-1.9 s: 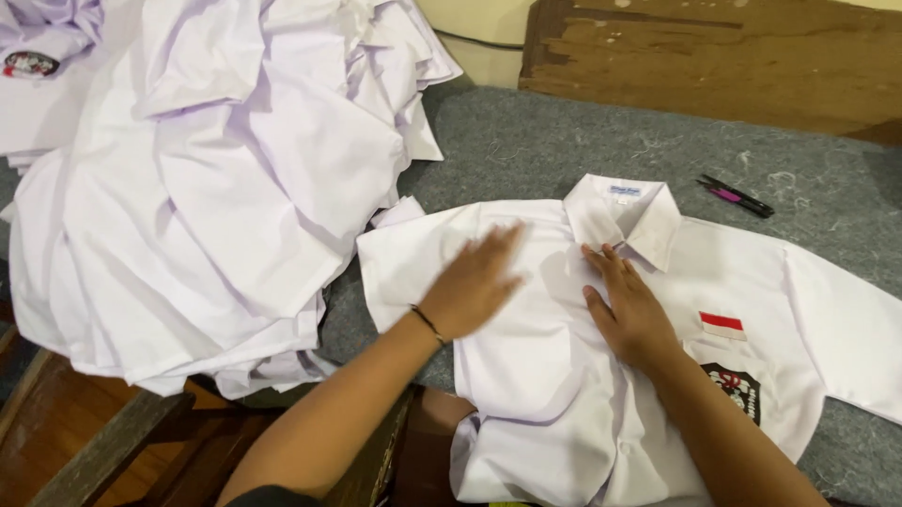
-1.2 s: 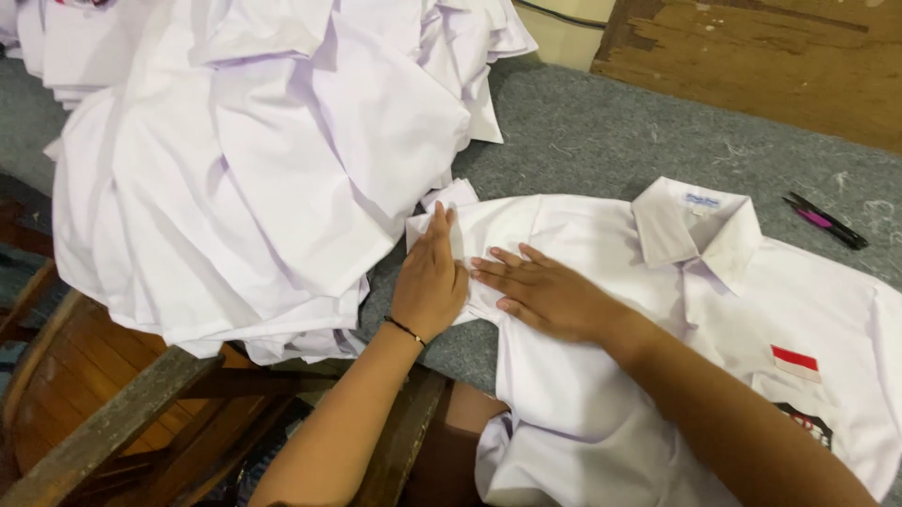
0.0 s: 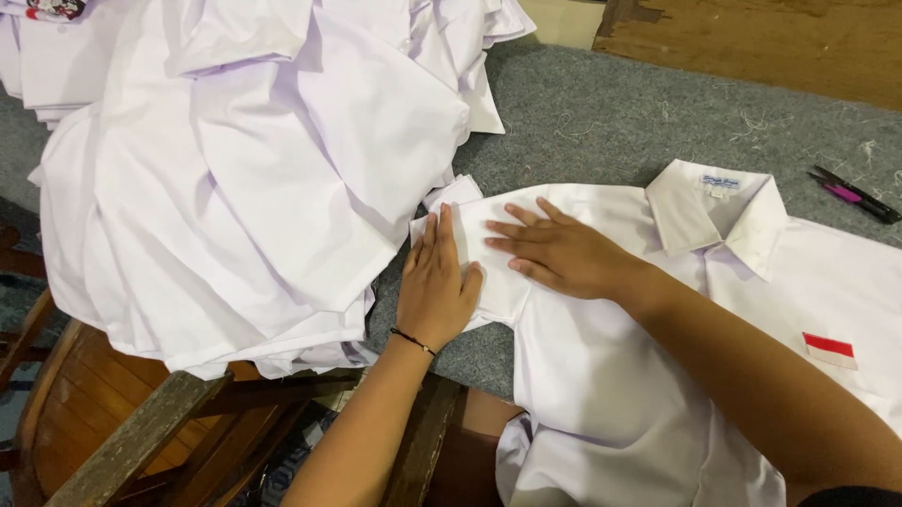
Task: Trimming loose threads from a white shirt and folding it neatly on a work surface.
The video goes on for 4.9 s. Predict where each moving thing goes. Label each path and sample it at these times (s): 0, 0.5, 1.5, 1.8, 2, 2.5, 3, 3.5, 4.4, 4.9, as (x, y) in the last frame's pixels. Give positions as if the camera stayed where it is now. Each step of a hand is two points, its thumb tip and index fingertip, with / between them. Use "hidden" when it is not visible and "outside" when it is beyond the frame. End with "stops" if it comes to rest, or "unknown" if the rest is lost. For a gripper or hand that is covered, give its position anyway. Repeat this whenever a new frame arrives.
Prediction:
white shirt with crest and flag patch: (705, 380) (705, 380) (705, 380) (705, 380) (705, 380) (705, 380) (705, 380) (736, 408) (732, 394) (778, 372)
left hand: (473, 267)/(445, 210) (474, 267)/(449, 211) (479, 270)/(453, 214) (480, 269)/(455, 215) (483, 272)/(456, 214) (535, 276)/(527, 217) (716, 307)/(738, 264) (731, 225)/(756, 216) (807, 224)/(773, 193) (833, 62)/(782, 56)
right hand: (511, 265)/(490, 248) (522, 248)/(505, 205) (573, 229)/(564, 188) (558, 292)/(556, 229) (592, 323)/(591, 265) (783, 341)/(786, 288) (681, 447)/(705, 378) (884, 493)/outside outside (882, 481)/(842, 446)

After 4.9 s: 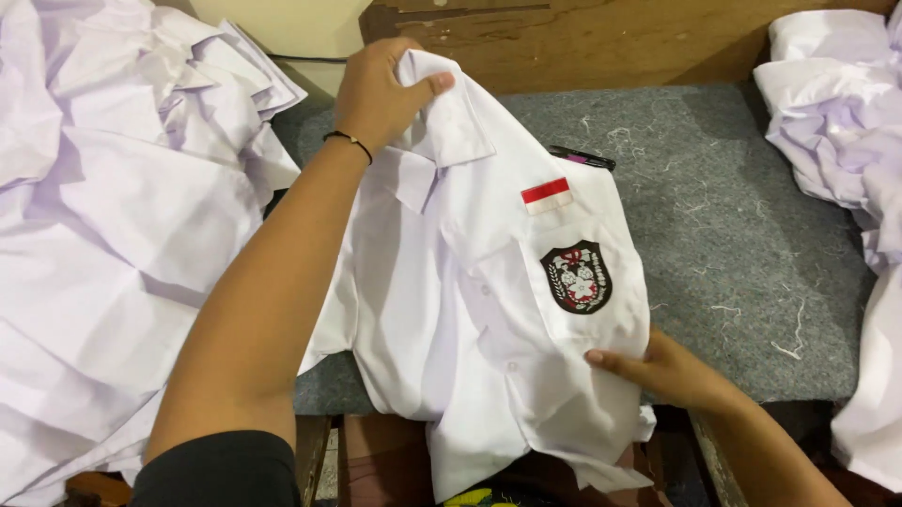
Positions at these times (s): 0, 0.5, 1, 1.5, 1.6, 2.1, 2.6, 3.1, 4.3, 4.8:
white shirt with crest and flag patch: (493, 303) (551, 219) (488, 237) (485, 250) (483, 248) (487, 267) (483, 272) (487, 272) (498, 270) (498, 260)
left hand: (447, 78)/(412, 81) (326, 39)/outside (335, 277)/(306, 257) (340, 320)/(342, 293) (319, 318)/(331, 303) (276, 381)/(288, 377) (324, 357)/(322, 319) (356, 355)/(368, 357) (507, 228)/(511, 219) (509, 222)/(514, 219)
right hand: (593, 357)/(585, 343) (762, 125)/(814, 162) (642, 265)/(667, 255) (636, 340)/(661, 309) (650, 321)/(651, 292) (796, 331)/(781, 311) (679, 412)/(676, 368) (766, 336)/(761, 348) (526, 217)/(525, 217) (535, 197)/(537, 191)

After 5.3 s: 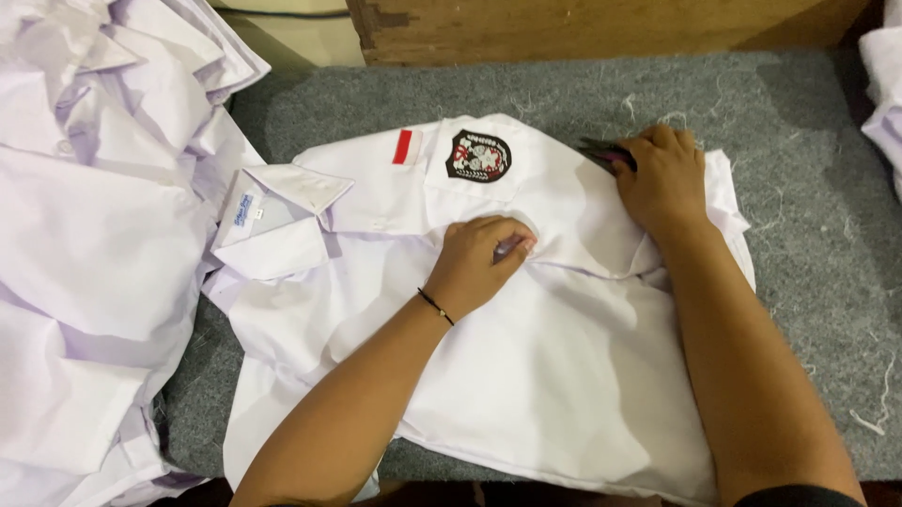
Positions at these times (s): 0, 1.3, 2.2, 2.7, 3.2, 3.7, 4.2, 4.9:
white shirt with crest and flag patch: (514, 296) (514, 301) (518, 301) (508, 292) (520, 295) (523, 307) (512, 323) (504, 344)
black and purple thread snips: (612, 156) (571, 256) (568, 256) (642, 133) (633, 128) stops
left hand: (528, 246)/(531, 241) (531, 233)/(536, 234) (527, 222)/(532, 228) (482, 198)/(484, 198) (405, 121)/(419, 138) (353, 254)/(327, 193) (268, 414)/(189, 371) (231, 473)/(225, 415)
right hand: (615, 167)/(623, 148) (570, 260)/(561, 242) (568, 253)/(558, 240) (643, 142)/(648, 119) (705, 174)/(693, 167) (769, 370)/(792, 386) outside outside

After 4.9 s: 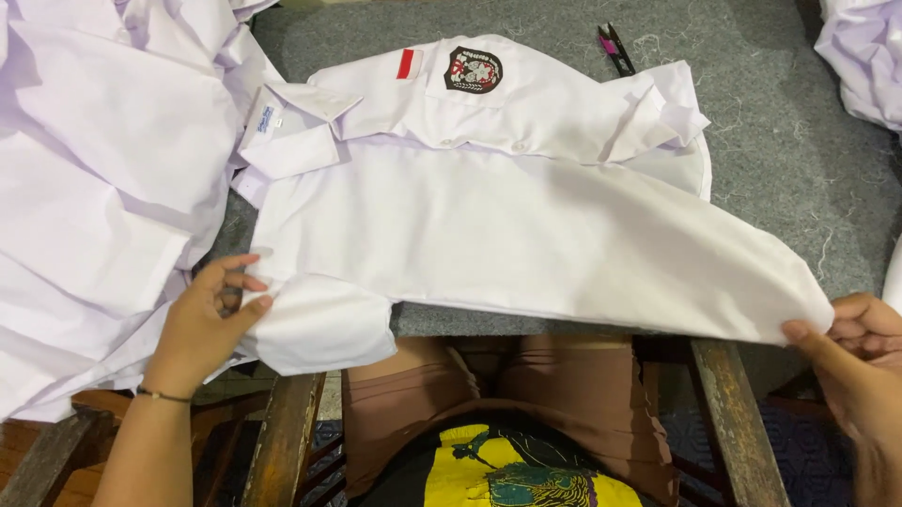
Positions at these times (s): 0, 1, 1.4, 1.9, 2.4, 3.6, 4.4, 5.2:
white shirt with crest and flag patch: (493, 197) (492, 210) (496, 210) (496, 203) (489, 209) (507, 179) (501, 156) (496, 172)
left hand: (266, 303)/(259, 261) (320, 328)/(329, 309) (336, 99)/(316, 82) (338, 94)/(330, 104) (328, 101)/(329, 101) (333, 56)/(327, 67) (326, 273)/(290, 238) (283, 294)/(278, 270)
right hand: (793, 327)/(816, 326) (777, 239)/(790, 268) (680, 80)/(697, 92) (656, 81)/(651, 80) (615, 87)/(620, 71) (735, 4)/(747, 20) (752, 232)/(757, 248) (763, 286)/(765, 298)

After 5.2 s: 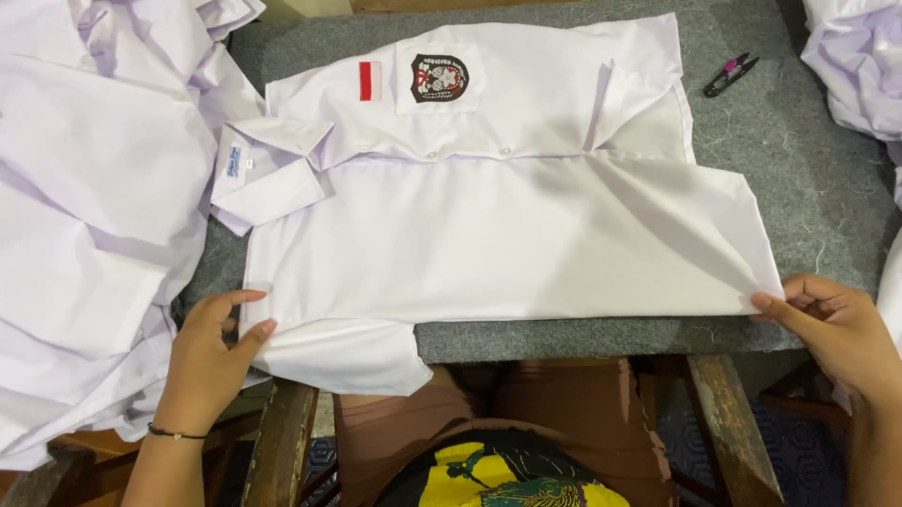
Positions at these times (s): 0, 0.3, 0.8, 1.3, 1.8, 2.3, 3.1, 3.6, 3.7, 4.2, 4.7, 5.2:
left hand: (267, 324)/(261, 298) (273, 332)/(270, 305) (416, 303)/(417, 272) (573, 363)/(589, 314) (711, 316)/(743, 304) (733, 313)/(763, 275) (732, 326)/(733, 299) (731, 359)/(746, 289) (729, 360)/(750, 289) (534, 218)/(534, 208) (470, 238)/(458, 197) (342, 266)/(315, 230)
right hand: (760, 299)/(763, 311) (748, 311)/(763, 272) (723, 163)/(737, 135) (731, 171)/(712, 163) (719, 223)/(706, 220) (689, 179)/(691, 185) (742, 148)/(727, 198) (709, 166)/(710, 169) (708, 159)/(707, 170) (583, 213)/(581, 184) (563, 221)/(586, 169) (650, 196)/(690, 151)

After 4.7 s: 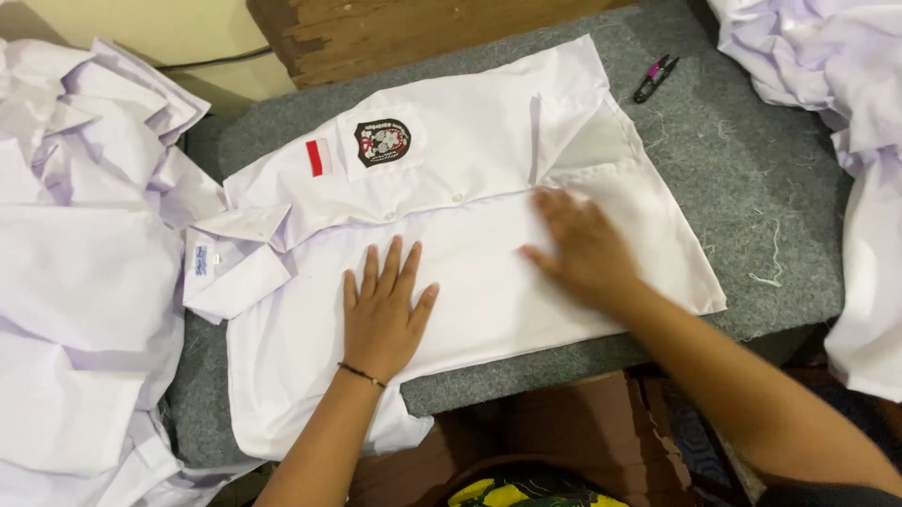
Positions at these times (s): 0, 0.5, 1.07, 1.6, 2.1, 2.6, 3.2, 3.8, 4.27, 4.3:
left hand: (434, 287)/(418, 249) (319, 337)/(289, 306) (389, 288)/(368, 247) (312, 306)/(278, 267) (410, 302)/(399, 261) (354, 320)/(334, 282) (531, 315)/(519, 261) (528, 317)/(511, 267) (510, 314)/(484, 258) (510, 313)/(485, 259)
right hand: (524, 250)/(535, 197) (600, 212)/(624, 165) (458, 273)/(456, 227) (618, 200)/(645, 159) (431, 297)/(433, 248) (687, 233)/(713, 196) (516, 306)/(513, 262) (599, 249)/(605, 215) (553, 229)/(555, 186) (563, 223)/(566, 180)

